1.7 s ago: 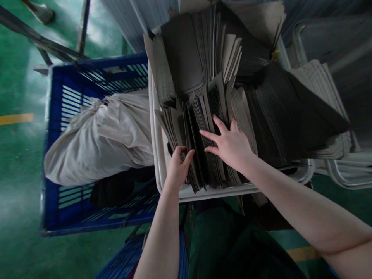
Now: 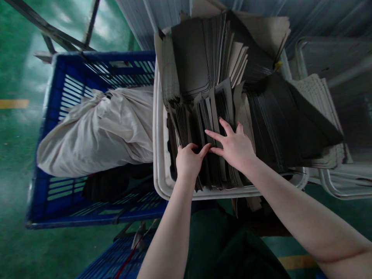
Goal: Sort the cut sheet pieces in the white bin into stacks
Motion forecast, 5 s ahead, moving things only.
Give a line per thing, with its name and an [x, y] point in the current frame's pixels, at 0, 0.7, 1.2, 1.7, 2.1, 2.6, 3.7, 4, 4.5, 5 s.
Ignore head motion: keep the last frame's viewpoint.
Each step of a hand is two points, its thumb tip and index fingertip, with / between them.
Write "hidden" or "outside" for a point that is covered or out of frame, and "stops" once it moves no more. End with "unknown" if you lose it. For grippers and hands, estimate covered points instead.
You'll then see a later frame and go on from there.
stack of dark grey cut sheets: [212, 133] [212, 133] [212, 133] [218, 132] [218, 131] [217, 131] [219, 131] [221, 135] [210, 137] [211, 135]
left hand: [208, 146]/[199, 149] [208, 145]/[199, 149] [200, 148]/[202, 145] [209, 147]/[200, 147] [207, 147]/[200, 147] [202, 146]/[198, 147] [200, 147]/[199, 146] [207, 148]/[199, 148] [195, 150]/[195, 145] [198, 142]/[197, 146]
right hand: [213, 147]/[209, 128] [213, 147]/[209, 128] [212, 148]/[212, 126] [214, 146]/[215, 123] [215, 145]/[212, 127] [214, 144]/[207, 129] [217, 138]/[223, 112] [225, 135]/[259, 105] [207, 143]/[212, 122] [210, 143]/[222, 116]

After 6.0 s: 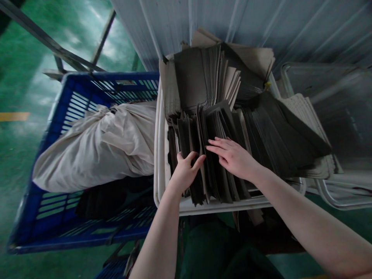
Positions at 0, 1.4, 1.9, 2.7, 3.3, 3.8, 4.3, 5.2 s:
stack of dark grey cut sheets: [189, 147] [188, 146] [198, 145] [207, 152] [250, 155] [230, 154] [234, 161] outside
stack of dark grey cut sheets: [219, 153] [221, 139] stops
left hand: [202, 158]/[200, 156] [191, 162]/[179, 155] [205, 163]/[199, 152] [202, 168]/[191, 145] [236, 168]/[239, 148] [193, 165]/[184, 147] [202, 174]/[200, 165] outside
right hand: [223, 156]/[207, 147] [201, 159]/[198, 153] [197, 148]/[205, 133] [237, 143]/[220, 140] [277, 172]/[275, 150] [275, 166]/[275, 144] [278, 168]/[276, 153] outside

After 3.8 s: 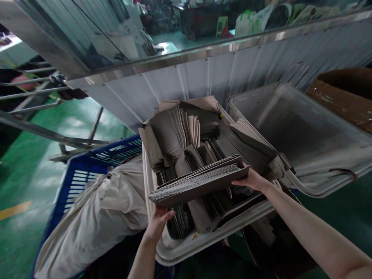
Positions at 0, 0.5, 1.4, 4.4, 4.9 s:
stack of dark grey cut sheets: [199, 184] [206, 188] outside hidden hidden
stack of dark grey cut sheets: [194, 164] [194, 164] [194, 164] [194, 164] [195, 180]
left hand: [171, 205]/[165, 191] [184, 209]/[182, 201] outside outside [201, 186]/[185, 184]
right hand: [232, 183]/[230, 165] [239, 183]/[236, 170] outside [221, 258]/[214, 245] [209, 184]/[211, 172]

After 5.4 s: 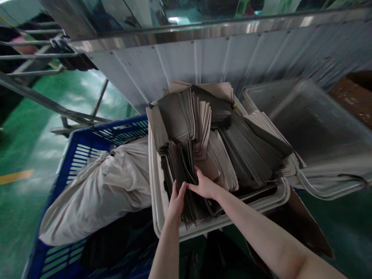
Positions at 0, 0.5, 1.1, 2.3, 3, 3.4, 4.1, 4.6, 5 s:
left hand: [184, 185]/[178, 179] [185, 188]/[182, 178] [190, 179]/[186, 172] [184, 181]/[184, 175] [189, 180]/[187, 179] [193, 180]/[189, 179] [191, 181]/[189, 179] [189, 182]/[187, 180] [188, 182]/[187, 181]

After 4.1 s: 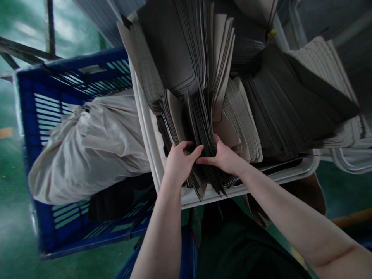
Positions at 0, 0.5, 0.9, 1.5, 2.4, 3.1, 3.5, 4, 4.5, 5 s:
right hand: [200, 162]/[204, 135] [204, 158]/[208, 135] [204, 158]/[208, 135] [204, 157]/[208, 135] [204, 157]/[208, 135] [204, 158]/[208, 135] [207, 160]/[207, 134] stops

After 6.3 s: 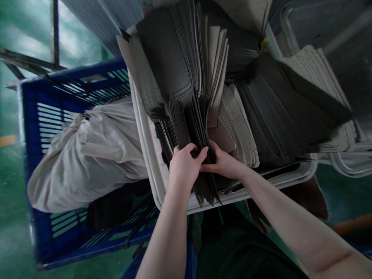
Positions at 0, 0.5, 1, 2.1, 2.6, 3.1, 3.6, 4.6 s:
stack of dark grey cut sheets: [192, 141] [193, 143] [191, 144] [203, 152] [250, 201] [286, 177] [276, 153] [252, 132]
left hand: [207, 150]/[199, 153] [202, 150]/[197, 155] [199, 151]/[196, 154] unknown
right hand: [201, 171]/[202, 140] [207, 160]/[216, 131] [215, 150]/[210, 133] [194, 147]/[200, 127] [278, 185]/[265, 147] [358, 171]/[304, 159] [335, 177]/[306, 147] [337, 101]/[319, 113]

